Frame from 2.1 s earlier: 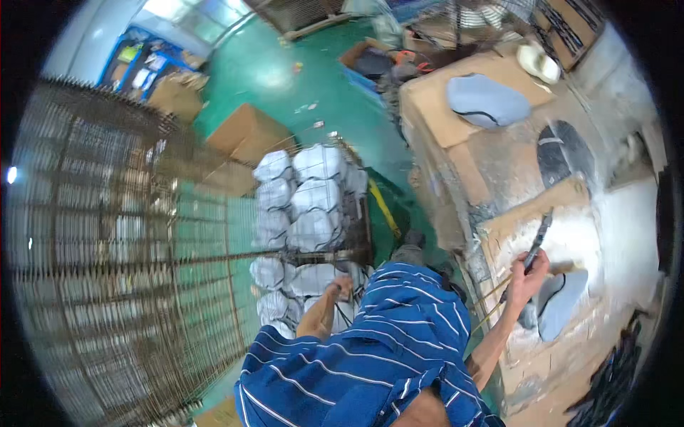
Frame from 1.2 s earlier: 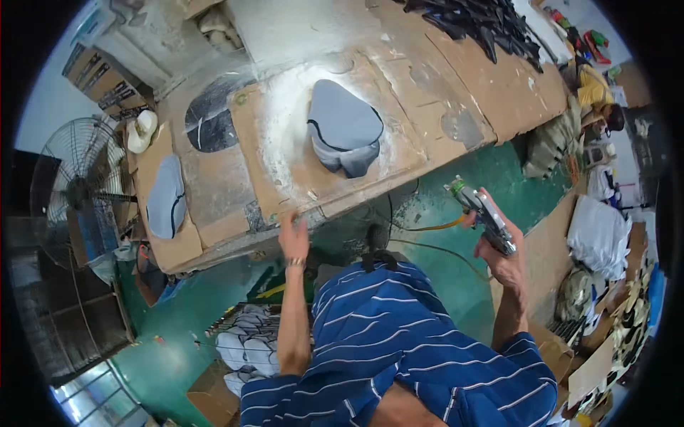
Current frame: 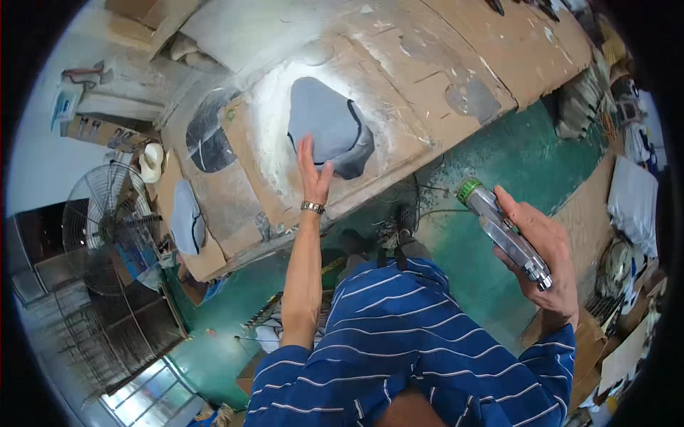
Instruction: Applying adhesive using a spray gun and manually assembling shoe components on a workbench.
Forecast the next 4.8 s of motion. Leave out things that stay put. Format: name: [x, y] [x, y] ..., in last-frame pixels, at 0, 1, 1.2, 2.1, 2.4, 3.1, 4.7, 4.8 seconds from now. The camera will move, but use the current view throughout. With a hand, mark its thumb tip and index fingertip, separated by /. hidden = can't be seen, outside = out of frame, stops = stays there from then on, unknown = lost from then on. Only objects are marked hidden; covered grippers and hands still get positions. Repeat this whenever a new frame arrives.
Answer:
metal spray gun with green nozzle ring: [504, 233] [327, 351] [323, 383] [468, 353] [509, 314] [543, 207] [505, 214] [505, 212]
left hand: [334, 162]/[307, 137] [314, 286]/[324, 290] [308, 277]/[316, 279] [269, 179]/[275, 172] [309, 150]/[296, 137] [306, 159]/[295, 146] [323, 269]/[326, 269] [322, 267]/[325, 267]
right hand: [505, 256]/[498, 189] [331, 359]/[310, 307] [337, 387]/[304, 353] [470, 360]/[473, 317] [508, 319]/[514, 273] [543, 229]/[534, 171] [514, 245]/[490, 178] [516, 240]/[493, 174]

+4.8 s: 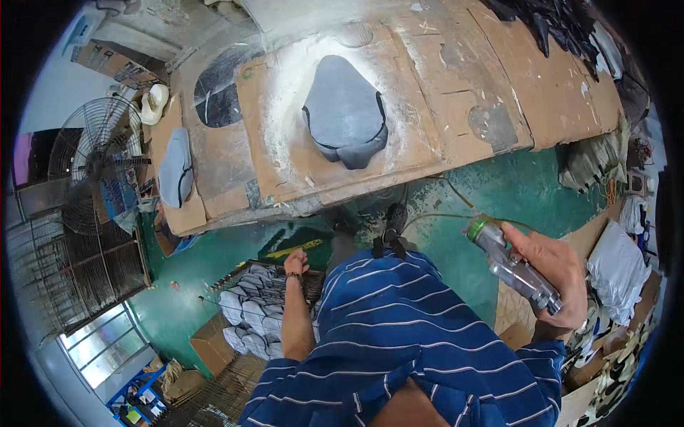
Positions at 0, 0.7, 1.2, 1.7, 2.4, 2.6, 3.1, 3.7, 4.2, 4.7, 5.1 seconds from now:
metal spray gun with green nozzle ring: [513, 264] [541, 235] [538, 263] [542, 270] [555, 285] [537, 304] [496, 322] [526, 258] [544, 204] [547, 189] [552, 198]
gray padded cover with black trim: [343, 105] [343, 105] [343, 105] [343, 105] [343, 105] [343, 105] [351, 108] [357, 24] [431, 25] [435, 53] [429, 53]
left hand: [302, 249]/[304, 250] [318, 264]/[321, 264] [312, 255]/[314, 255] [308, 241]/[308, 239] [323, 138]/[317, 125] [324, 129]/[320, 122] [324, 122]/[319, 115] outside [417, 38]/[410, 27] [427, 65]/[425, 60] [423, 65]/[415, 50]
right hand: [514, 291]/[513, 225] [537, 242]/[535, 195] [535, 292]/[535, 223] [526, 278]/[538, 227] [551, 308]/[558, 244] [538, 308]/[547, 261] [497, 327]/[510, 280] [527, 287]/[532, 223] [543, 223]/[544, 179] [553, 214]/[548, 160] [558, 222]/[553, 167]

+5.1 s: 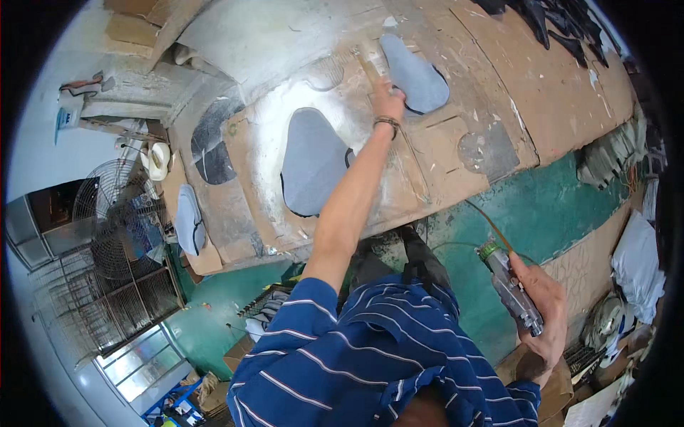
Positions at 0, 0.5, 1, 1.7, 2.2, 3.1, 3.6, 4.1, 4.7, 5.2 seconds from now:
metal spray gun with green nozzle ring: [511, 288] [497, 319] [402, 342] [261, 404] [269, 423] [401, 418] [460, 389] [459, 358] [397, 369] [415, 388]
left hand: [407, 97]/[398, 80] [321, 196]/[301, 174] [317, 196]/[292, 172] [282, 264]/[285, 255] [283, 264]/[287, 255] [302, 194]/[293, 180] [300, 193]/[293, 177] [302, 193]/[299, 177] [287, 228]/[277, 215] [299, 264]/[292, 257]
right hand: [515, 313]/[520, 252] [495, 338]/[499, 286] [388, 370]/[416, 297] [275, 412]/[244, 386] outside/[257, 410] [405, 418]/[408, 400] [456, 391]/[471, 363] [458, 372]/[468, 333] [411, 378]/[389, 339] [413, 403]/[422, 354]

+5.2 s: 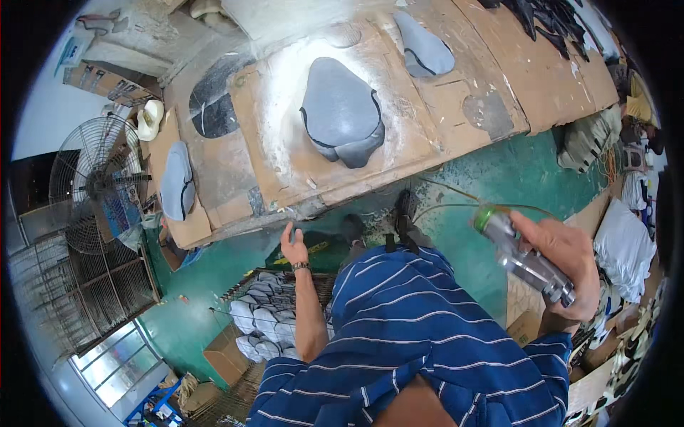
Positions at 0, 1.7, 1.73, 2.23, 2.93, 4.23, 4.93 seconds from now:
metal spray gun with green nozzle ring: [524, 255] [553, 269] [556, 266] [561, 238] [571, 227] [423, 316] [312, 403]
gray padded cover with black trim: [340, 105] [345, 95] [347, 93] outside [464, 44] stops
left hand: [299, 228]/[290, 220] [323, 117]/[317, 109] [324, 115]/[318, 106] outside [463, 148]/[459, 141] [320, 252]/[322, 247] [315, 260]/[319, 255]
right hand: [525, 279]/[521, 208] [545, 280]/[557, 230] [547, 281]/[560, 228] [558, 257]/[566, 213] [575, 246]/[571, 205] [435, 329]/[417, 257] [325, 405]/[298, 381]

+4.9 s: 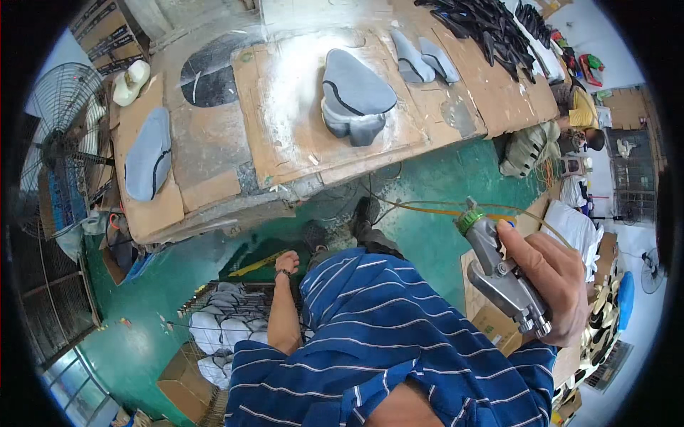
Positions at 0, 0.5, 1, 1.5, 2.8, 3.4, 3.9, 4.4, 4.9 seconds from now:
metal spray gun with green nozzle ring: [501, 272] [532, 257] [551, 213] [553, 165] [551, 151] [554, 162] [559, 164] [561, 177] [544, 187]
left hand: [292, 257]/[296, 252] [299, 152]/[293, 148] [330, 109]/[322, 96] [320, 114]/[313, 101] [295, 182]/[288, 180] [302, 143]/[293, 138] [335, 114]/[329, 102] [330, 108]/[328, 99] [361, 69]/[358, 66]
right hand: [495, 286]/[504, 222] [528, 269]/[533, 221] [550, 227]/[549, 189] [552, 175]/[548, 144] [556, 159]/[538, 132] [548, 171]/[545, 134] [559, 178]/[550, 146] [560, 191]/[557, 156] [549, 197]/[539, 177]

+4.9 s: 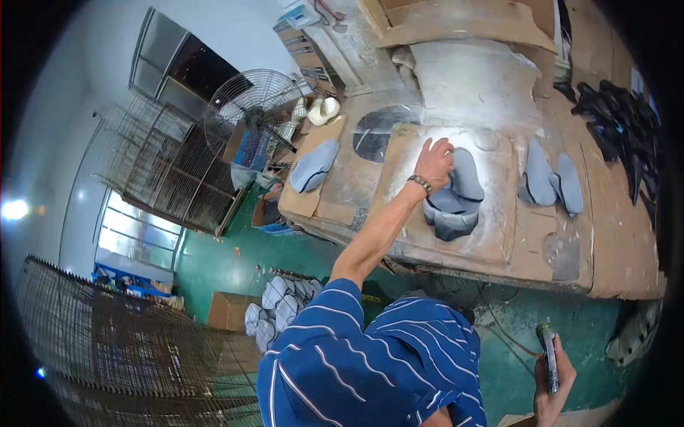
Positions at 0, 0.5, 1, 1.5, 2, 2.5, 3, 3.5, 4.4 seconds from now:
metal spray gun with green nozzle ring: [549, 358] [546, 352] [532, 379] [569, 349] [561, 316] [469, 243] [354, 239] [317, 275] [467, 335]
gray padded cover with black trim: [462, 179] [549, 114] [587, 192] [588, 204] stops
left hand: [449, 168]/[448, 164] [537, 103]/[536, 93] [586, 200]/[577, 190] [507, 283]/[510, 279] [371, 314]/[373, 317] [373, 295]/[377, 294] [360, 305]/[365, 304] [369, 298]/[370, 299] [429, 193]/[429, 182]
right hand: [544, 371]/[555, 343] [538, 364]/[557, 334] [516, 395]/[549, 367] [563, 365]/[580, 328] [557, 331]/[569, 290] [467, 265]/[477, 210] [353, 257]/[364, 207] [318, 295]/[329, 243] [460, 349]/[488, 300]

